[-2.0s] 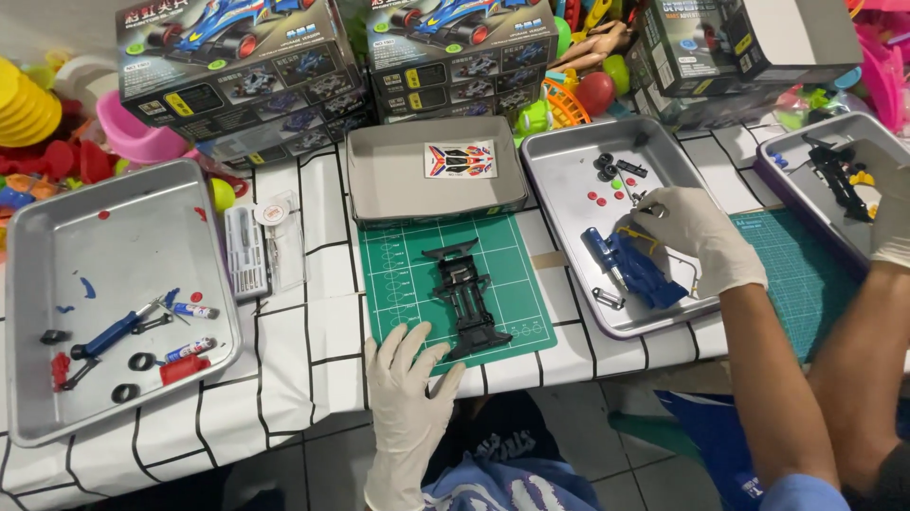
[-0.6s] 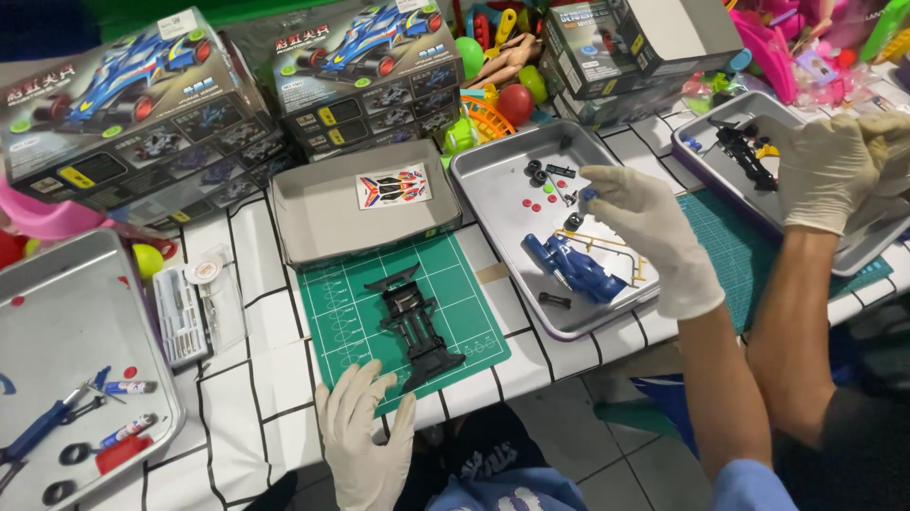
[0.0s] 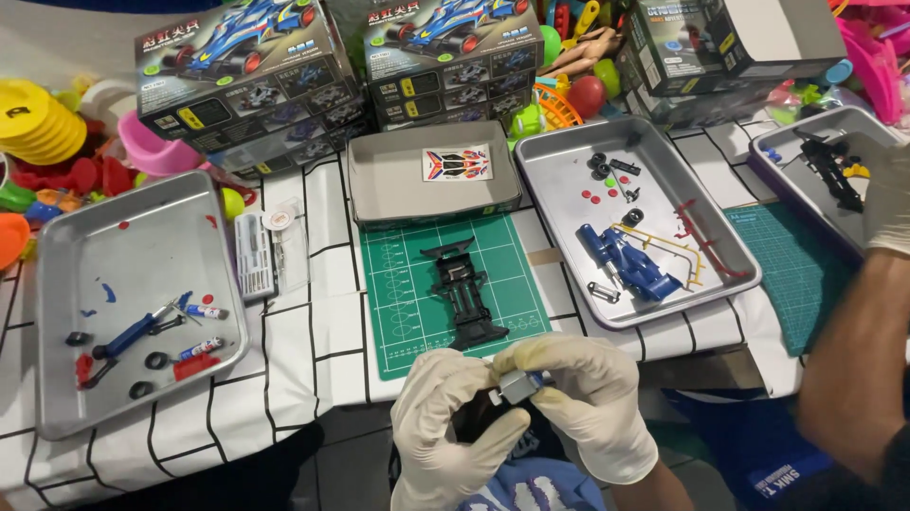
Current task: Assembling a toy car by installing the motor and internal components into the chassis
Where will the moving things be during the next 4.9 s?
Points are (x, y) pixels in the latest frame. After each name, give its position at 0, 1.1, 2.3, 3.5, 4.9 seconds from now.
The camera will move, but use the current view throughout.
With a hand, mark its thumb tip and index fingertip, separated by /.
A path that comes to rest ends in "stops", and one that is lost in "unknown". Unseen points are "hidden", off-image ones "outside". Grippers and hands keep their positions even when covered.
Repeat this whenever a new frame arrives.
small silver and blue motor: (519, 385) (497, 302) (445, 266) (446, 267) (459, 261)
left hand: (529, 404)/(492, 386) (489, 324)/(485, 310) (444, 289)/(435, 273) (446, 290)/(437, 275) (447, 276)/(459, 266)
right hand: (535, 397)/(531, 364) (511, 318)/(498, 295) (462, 274)/(455, 260) (466, 275)/(454, 263) (500, 281)/(466, 260)

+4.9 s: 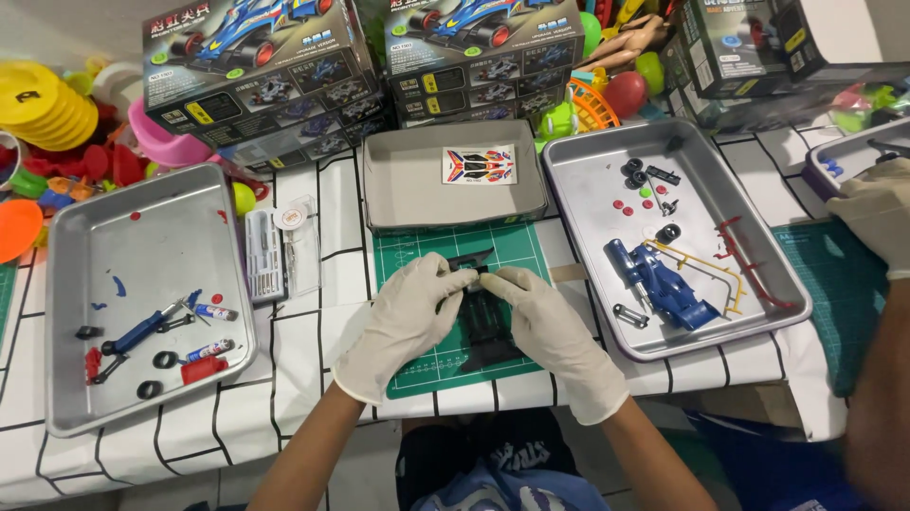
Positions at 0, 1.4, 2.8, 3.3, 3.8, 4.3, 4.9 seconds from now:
black toy car chassis: (483, 312) (458, 316) (455, 309) (449, 316) (470, 324) (476, 336) (476, 333)
small silver and blue motor: (473, 280) (455, 288) (454, 284) (454, 287) (488, 307) (502, 332) (502, 331)
blue car body shell: (671, 290) (662, 286) (736, 243) (727, 246) (719, 255) (698, 253) (657, 276)
yellow plastic sprue: (704, 267) (704, 267) (684, 241) (672, 239) (659, 239) (670, 243) (684, 248)
left hand: (459, 298)/(472, 288) (451, 381)/(437, 362) (507, 373)/(422, 318) (469, 377)/(419, 315) (447, 383)/(430, 300) (433, 373)/(417, 299) (438, 367)/(413, 298)
right hand: (517, 303)/(481, 280) (657, 320)/(665, 274) (747, 286)/(780, 247) (742, 287)/(781, 247) (732, 293)/(772, 252) (717, 288)/(749, 242) (693, 305)/(719, 248)

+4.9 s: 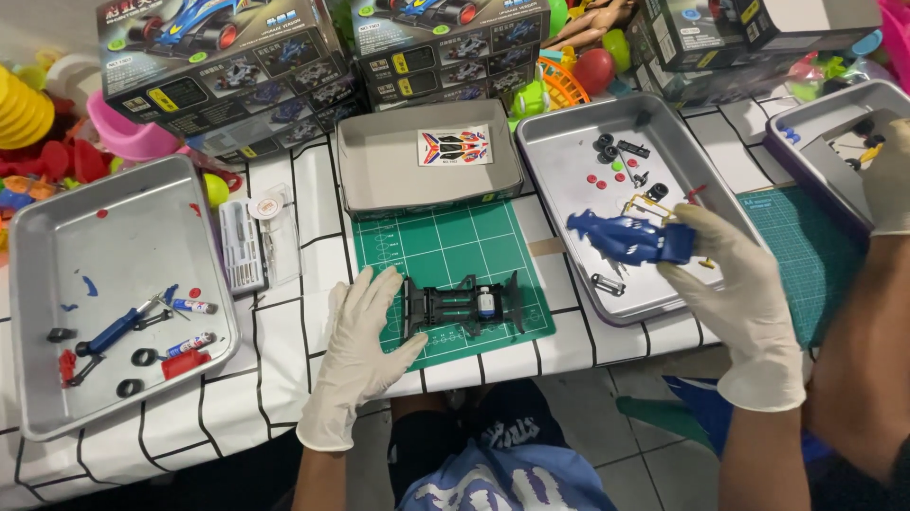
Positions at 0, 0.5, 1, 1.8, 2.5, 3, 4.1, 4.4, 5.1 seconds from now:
black toy car chassis: (459, 305) (447, 314) (438, 317) (456, 322) (458, 320) (458, 319) (454, 317) (454, 318) (459, 308)
blue car body shell: (630, 238) (476, 288) (467, 295) (462, 302) (463, 299) (465, 298) (460, 296) (460, 297) (675, 250)
yellow plastic sprue: (654, 210) (673, 218) stops
left hand: (423, 341)/(395, 275) (423, 343)/(401, 284) (424, 346)/(402, 288) (424, 323)/(417, 288) (426, 326)/(422, 287) (426, 325)/(422, 288) (435, 332)/(435, 278) (435, 329)/(436, 282) (432, 353)/(418, 265)
right hand: (664, 263)/(685, 206) (515, 306)/(502, 243) (504, 310)/(485, 248) (494, 324)/(484, 278) (500, 320)/(488, 271) (524, 308)/(507, 252) (498, 317)/(505, 266) (496, 317)/(504, 267) (685, 277)/(723, 247)

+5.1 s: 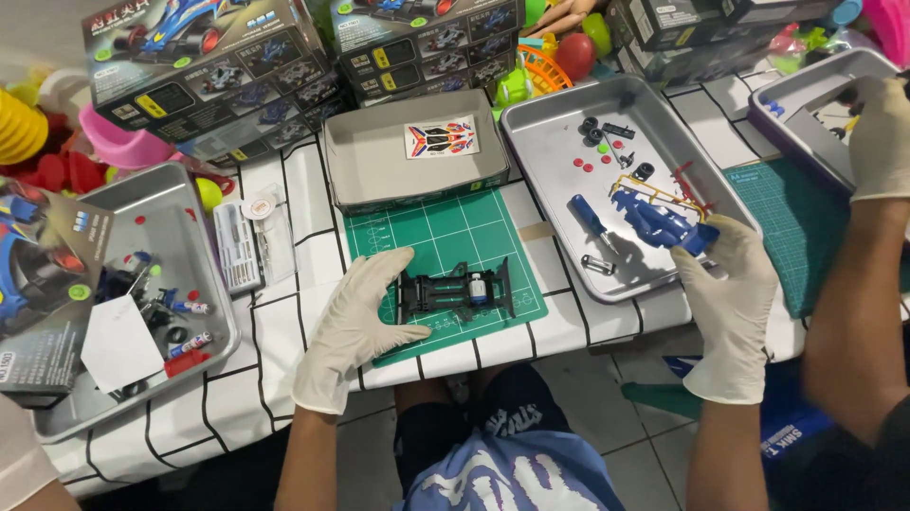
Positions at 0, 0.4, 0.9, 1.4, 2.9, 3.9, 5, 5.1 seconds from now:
small silver and blue motor: (478, 290) (477, 288) (477, 288) (477, 288) (477, 288) (477, 288) (469, 318) (465, 325)
blue car body shell: (664, 226) (625, 232) stops
small black piece with metal contact: (626, 160) (626, 160) hidden hidden (635, 153) (460, 355) hidden hidden
left hand: (427, 337)/(409, 252) (421, 351)/(394, 270) (410, 369)/(371, 308) (406, 371)/(373, 313) (409, 376)/(371, 320) (460, 359)/(457, 350) (402, 295)/(403, 264) (404, 283)/(415, 258)
right hand: (673, 250)/(709, 218) (643, 263)/(671, 228) (639, 150)/(637, 141) (649, 158)/(639, 150) (635, 160)/(638, 157) (500, 347)/(497, 322) (505, 287)/(503, 272) (490, 281)/(488, 268)

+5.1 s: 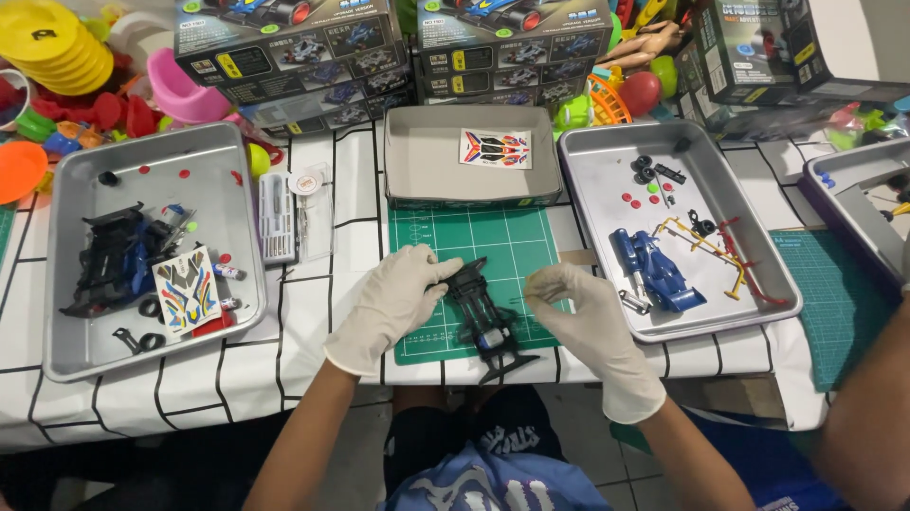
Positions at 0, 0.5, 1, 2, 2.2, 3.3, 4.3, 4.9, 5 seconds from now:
left hand: (440, 288)/(455, 264) (453, 294)/(452, 272) (450, 284)/(450, 276) (451, 285)/(453, 277) (452, 285)/(454, 276) (450, 298)/(462, 288) stops
right hand: (530, 301)/(531, 288) (484, 284)/(485, 274) (480, 290)/(480, 278) (480, 291)/(482, 282) (481, 292)/(481, 281) (499, 290)/(493, 278) (491, 299)/(483, 287) (505, 284)/(499, 273) (507, 283)/(501, 273)

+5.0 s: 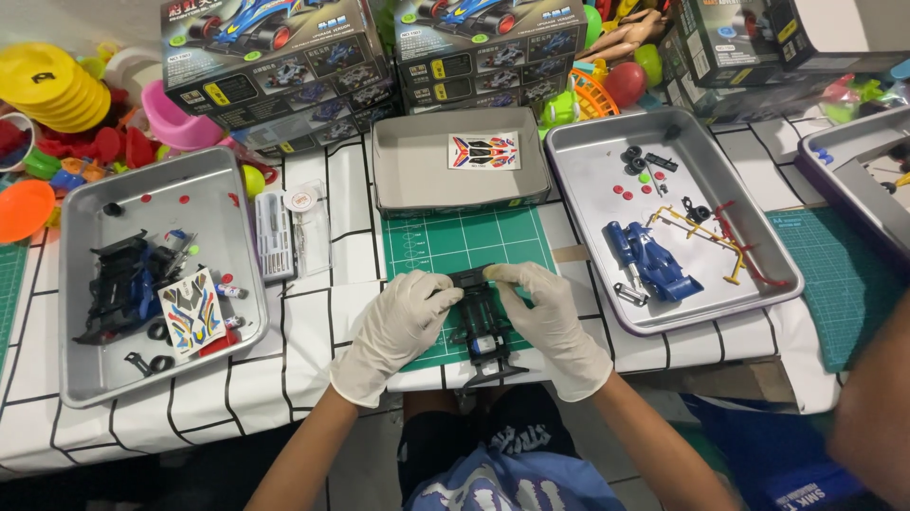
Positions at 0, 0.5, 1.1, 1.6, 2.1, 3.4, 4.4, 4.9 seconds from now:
white and blue AA battery: (232, 291) (232, 291) hidden hidden (382, 369) (523, 329) (489, 294) (486, 302)
left hand: (446, 304)/(459, 293) (448, 306)/(461, 292) (220, 292)/(229, 274) (235, 280)/(231, 272) (386, 383)/(373, 369) (459, 313)/(456, 286) (446, 305)/(456, 283) (447, 306)/(456, 282)
right hand: (500, 284)/(493, 274) (506, 278)/(500, 267) (511, 280)/(505, 264) (524, 276)/(516, 262) (550, 309)/(544, 291) (533, 347)/(533, 314) (490, 311)/(487, 272) (486, 313)/(481, 285)

